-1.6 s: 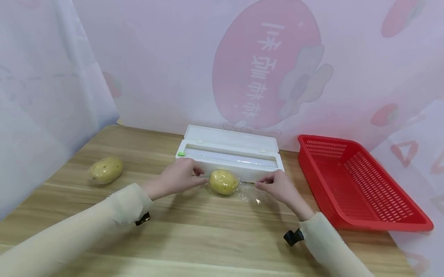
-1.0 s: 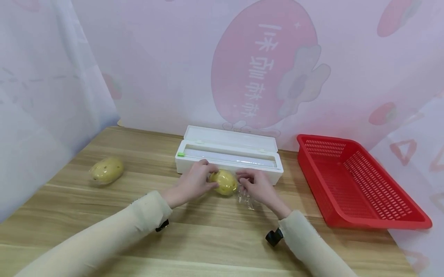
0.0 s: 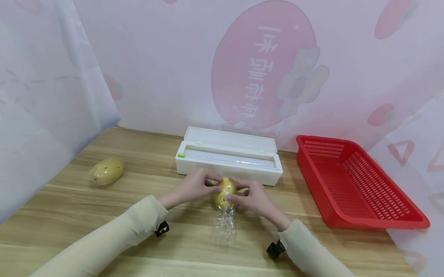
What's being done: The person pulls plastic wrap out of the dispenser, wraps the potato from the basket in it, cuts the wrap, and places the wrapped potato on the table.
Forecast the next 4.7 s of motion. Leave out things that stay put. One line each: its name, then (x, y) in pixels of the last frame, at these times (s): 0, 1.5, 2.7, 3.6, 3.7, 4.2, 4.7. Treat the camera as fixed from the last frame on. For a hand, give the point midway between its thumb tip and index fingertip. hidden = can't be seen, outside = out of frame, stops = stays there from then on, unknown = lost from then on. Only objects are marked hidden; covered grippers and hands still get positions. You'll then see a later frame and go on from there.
left hand: (215, 184) (216, 198) (227, 200) (224, 192) (223, 192) (221, 191) (221, 189)
right hand: (219, 187) (232, 188) (236, 203) (228, 195) (228, 194) (228, 188) (230, 187)

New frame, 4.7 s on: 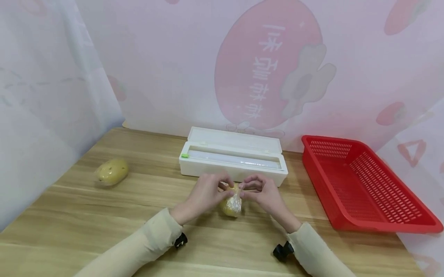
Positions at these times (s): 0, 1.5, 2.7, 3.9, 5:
left hand: (225, 190) (225, 200) (223, 198) (213, 186) (215, 198)
right hand: (234, 188) (226, 199) (227, 198) (222, 195) (224, 190)

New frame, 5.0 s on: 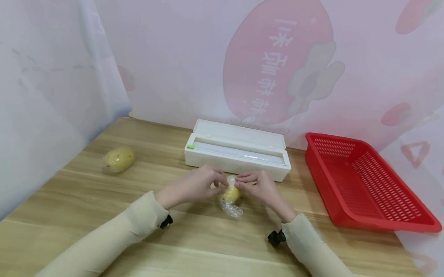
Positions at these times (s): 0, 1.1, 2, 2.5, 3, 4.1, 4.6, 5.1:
left hand: (219, 188) (219, 199) (221, 192) (224, 190) (222, 194) (223, 192) (224, 187) (217, 185)
right hand: (227, 182) (228, 184) (223, 191) (228, 187) (225, 191) (225, 187) (226, 186) (226, 194)

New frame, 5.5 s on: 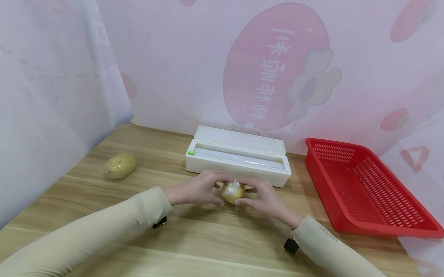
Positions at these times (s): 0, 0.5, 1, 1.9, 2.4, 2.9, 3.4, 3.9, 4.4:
yellow potato in clear plastic wrap: (233, 192) (232, 198) (234, 200) (235, 199) (235, 199) (234, 199) (234, 199) (234, 199) (224, 196)
left hand: (222, 192) (226, 191) (230, 187) (228, 201) (229, 199) (227, 199) (228, 199) (228, 199) (217, 194)
right hand: (226, 191) (229, 192) (232, 185) (224, 200) (223, 200) (224, 201) (223, 202) (233, 196) (242, 194)

